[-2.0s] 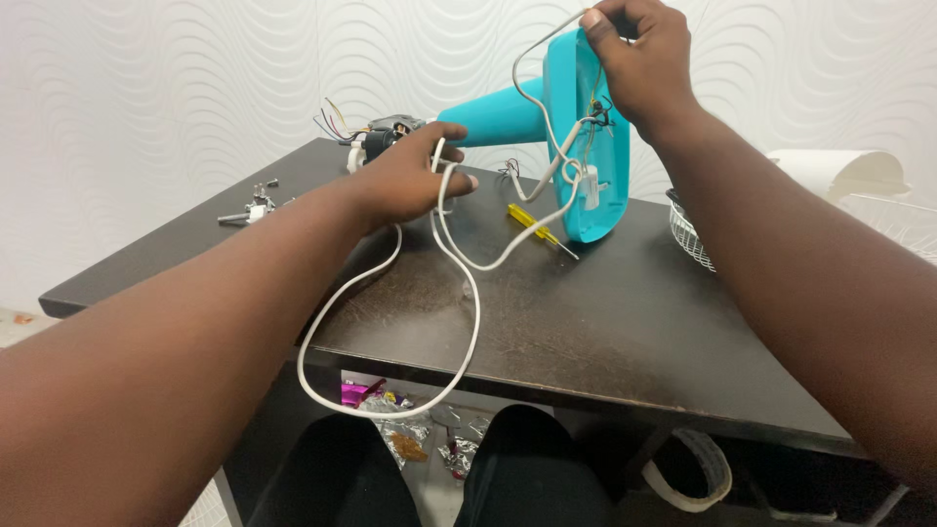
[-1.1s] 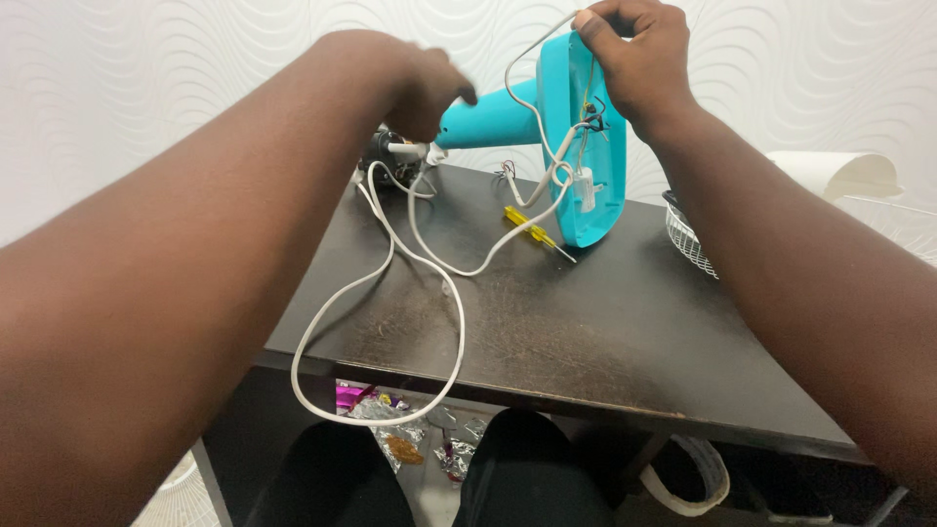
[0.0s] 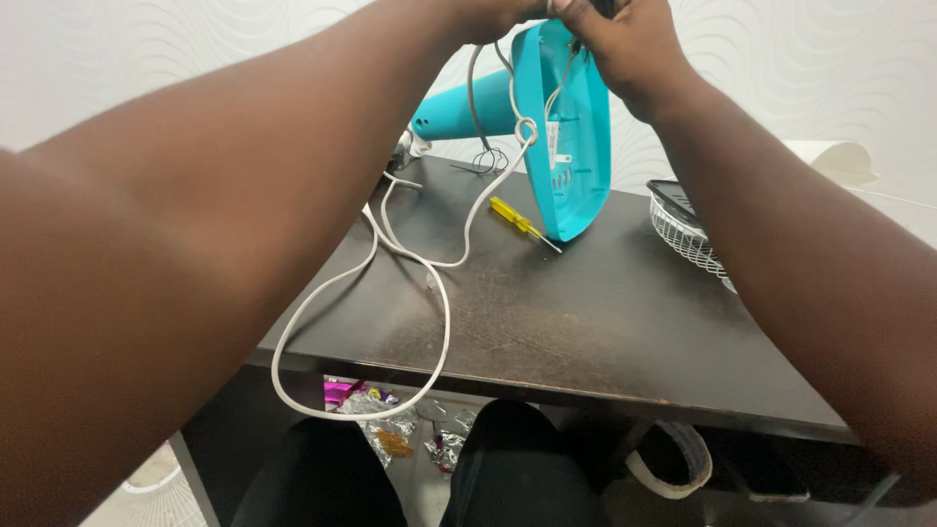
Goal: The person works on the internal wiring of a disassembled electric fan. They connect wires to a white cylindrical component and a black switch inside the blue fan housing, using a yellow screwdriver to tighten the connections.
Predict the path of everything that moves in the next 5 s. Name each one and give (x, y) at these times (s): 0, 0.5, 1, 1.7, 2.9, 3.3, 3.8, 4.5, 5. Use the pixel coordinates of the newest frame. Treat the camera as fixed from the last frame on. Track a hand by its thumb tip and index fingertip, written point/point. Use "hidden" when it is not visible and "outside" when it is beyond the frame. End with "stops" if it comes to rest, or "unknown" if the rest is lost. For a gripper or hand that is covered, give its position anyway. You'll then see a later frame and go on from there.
white power cord: (439, 285) (439, 283) (438, 281) (440, 288) (448, 297) (445, 303) stops
white cylindrical capacitor with wires: (553, 142) (560, 145) (552, 146) (555, 157) (563, 206) (581, 217) (586, 210) hidden hidden
left hand: (555, 33)/(533, 21) (548, 51)/(479, 41) (499, 50)/(487, 54) (554, 35)/(532, 42) (483, 92)/(480, 52) (473, 107)/(475, 57) (465, 111)/(463, 41) (462, 107)/(481, 42) (456, 104)/(474, 46)
right hand: (560, 6)/(559, 7) outside/(563, 1) outside (576, 14)/(582, 8) (543, 113)/(569, 130) (574, 116)/(585, 143) (589, 126)/(583, 119) (520, 150)/(513, 77) (545, 142)/(535, 124)

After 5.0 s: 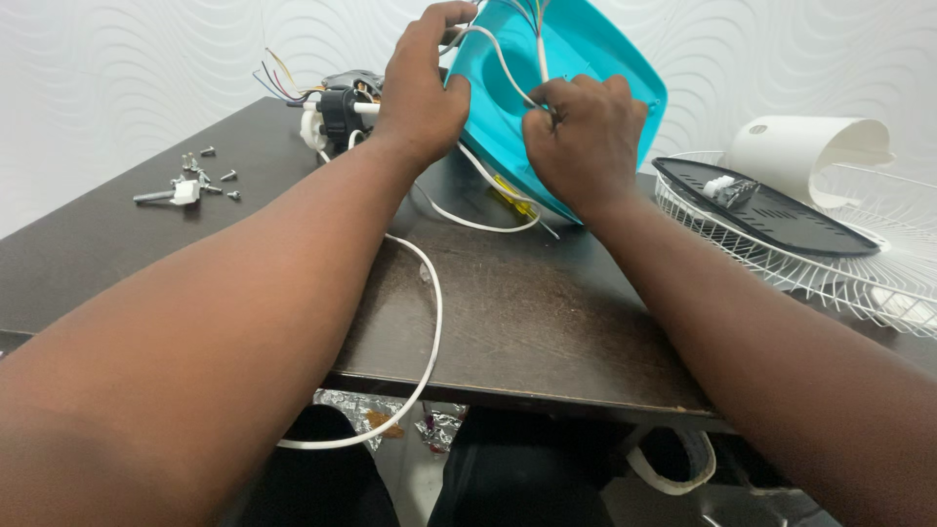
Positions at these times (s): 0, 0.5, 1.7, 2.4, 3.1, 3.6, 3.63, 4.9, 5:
right hand: (546, 117)/(535, 98) (530, 138)/(525, 113) (554, 141)/(556, 95) (538, 102)/(529, 78) (549, 110)/(537, 93) (551, 113)/(529, 91) (551, 114)/(527, 93) (558, 131)/(546, 112) (550, 113)/(546, 91)

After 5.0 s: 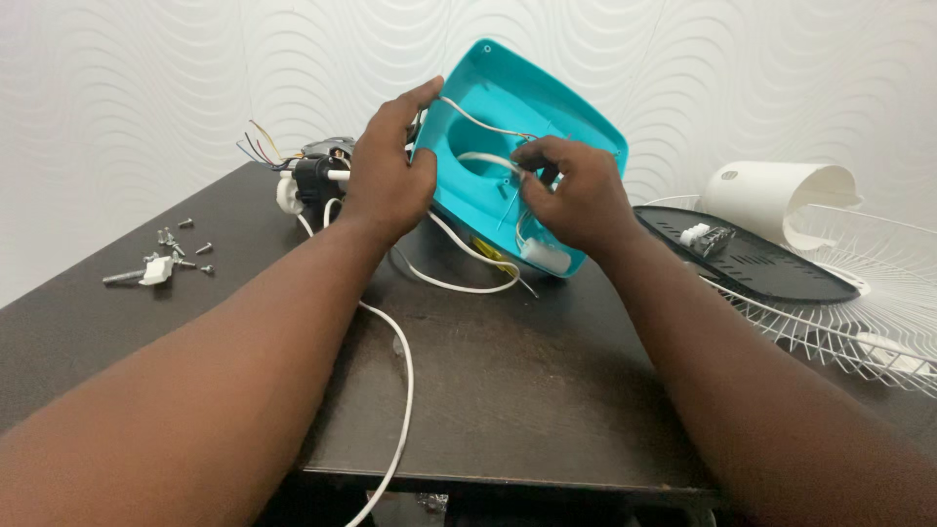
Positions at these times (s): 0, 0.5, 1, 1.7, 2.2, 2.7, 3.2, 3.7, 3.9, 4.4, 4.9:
white cylindrical capacitor with wires: (545, 255) (556, 262) (558, 255) (559, 246) (565, 245) (527, 231) (528, 236) (536, 213) (524, 233) (532, 178) (532, 163)
left hand: (422, 146)/(436, 75) (430, 145)/(414, 90) (408, 157)/(392, 89) (447, 160)/(412, 73) (448, 160)/(415, 74) (455, 160)/(418, 75) (453, 150)/(406, 78) (426, 150)/(402, 48) (422, 152)/(435, 63) (463, 153)/(481, 145) (496, 175)/(467, 171)
right hand: (520, 176)/(515, 156) (510, 187)/(500, 171) (496, 183)/(488, 168) (520, 166)/(520, 150) (545, 241)/(549, 183) (519, 160)/(529, 140) (514, 203)/(534, 148) (535, 215)/(535, 187) (519, 224)/(535, 196) (537, 186)/(530, 175) (543, 163)/(532, 155)

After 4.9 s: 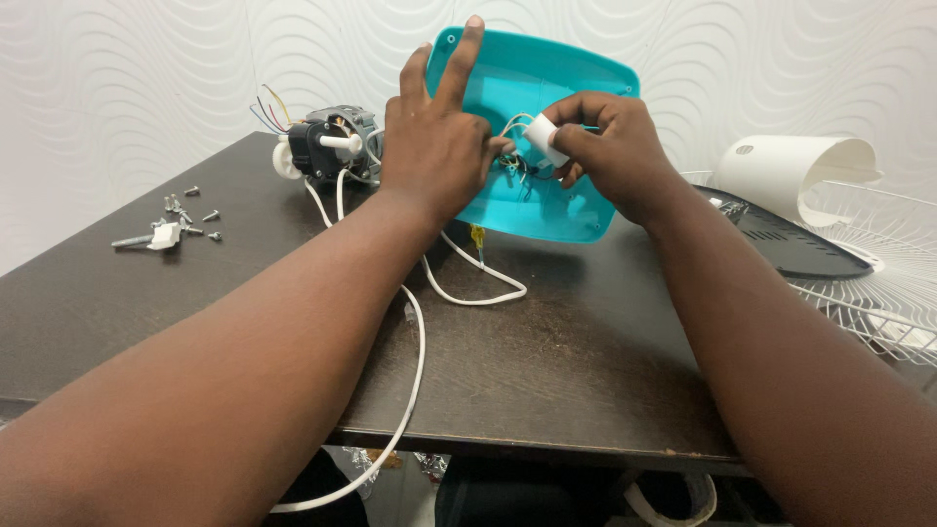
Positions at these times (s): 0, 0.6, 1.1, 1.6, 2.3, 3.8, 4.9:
white cylindrical capacitor with wires: (545, 138) (549, 140) (532, 146) (532, 147) (519, 142) (531, 134) (509, 143)
left hand: (507, 150)/(478, 145) (477, 135)/(468, 149) (477, 159)/(461, 150) (464, 142)/(464, 143) (475, 131)/(437, 17) (476, 129)/(432, 18) (468, 112)/(438, 15)
right hand: (557, 137)/(545, 129) (559, 138)/(554, 135) (539, 164)/(537, 138) (541, 163)/(552, 125) (541, 140)/(531, 116) (545, 138)/(541, 111) (522, 161)/(531, 142)

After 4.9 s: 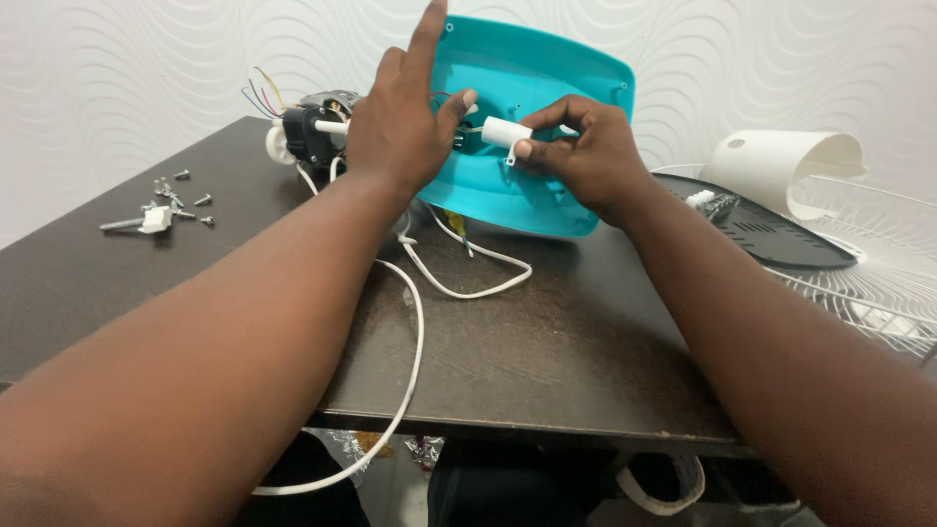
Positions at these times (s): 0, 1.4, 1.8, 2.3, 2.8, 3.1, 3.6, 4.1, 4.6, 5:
white power cord: (419, 305) (419, 305) (397, 292) (398, 285) (398, 287) stops
left hand: (465, 100)/(436, 0) (379, 83)/(381, 87) (396, 120)/(389, 116) (405, 97)/(394, 108) (388, 120)/(389, 116) (343, 128)/(346, 119) (183, 139)/(182, 136) (189, 188)/(175, 190) (186, 200)/(168, 199) (249, 91)/(233, 91)
right hand: (519, 151)/(529, 132) (514, 160)/(524, 142) (514, 158)/(525, 139) (511, 161)/(526, 143) (508, 165)/(527, 146) (506, 165)/(525, 145) (503, 169)/(524, 150) (508, 167)/(526, 148) stops

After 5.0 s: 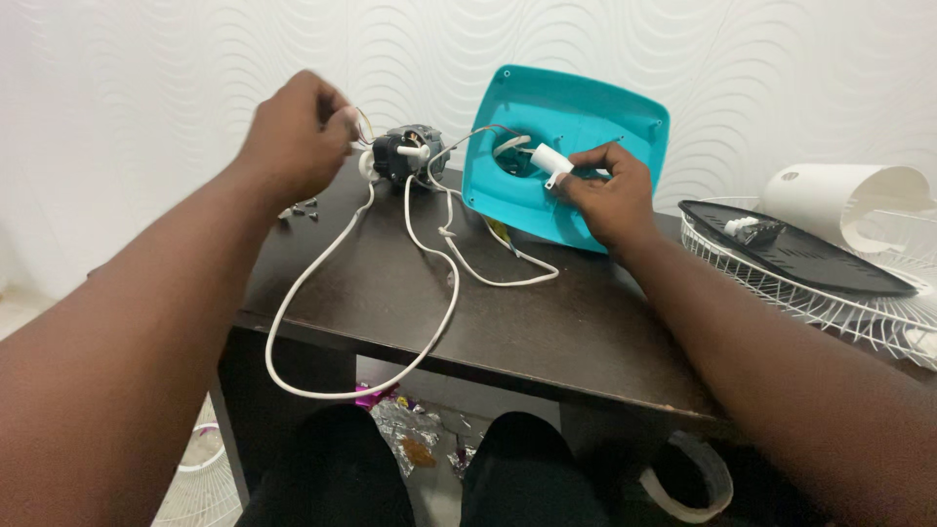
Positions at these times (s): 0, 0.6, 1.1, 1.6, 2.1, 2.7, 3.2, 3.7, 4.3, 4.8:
left hand: (347, 118)/(335, 119) (539, 183)/(537, 175) (546, 178)/(539, 176) (542, 179)/(537, 176) (547, 179)/(539, 182) (551, 177)/(546, 180) (557, 176)/(538, 177) (550, 177)/(550, 173) (556, 177)/(546, 173) (557, 178)/(540, 174)
right hand: (557, 179)/(570, 164) (563, 171)/(575, 160) (562, 169)/(577, 157) (561, 171)/(575, 157) (559, 172)/(569, 141) (559, 172)/(563, 147) (562, 174)/(564, 149) (564, 173)/(566, 148) stops

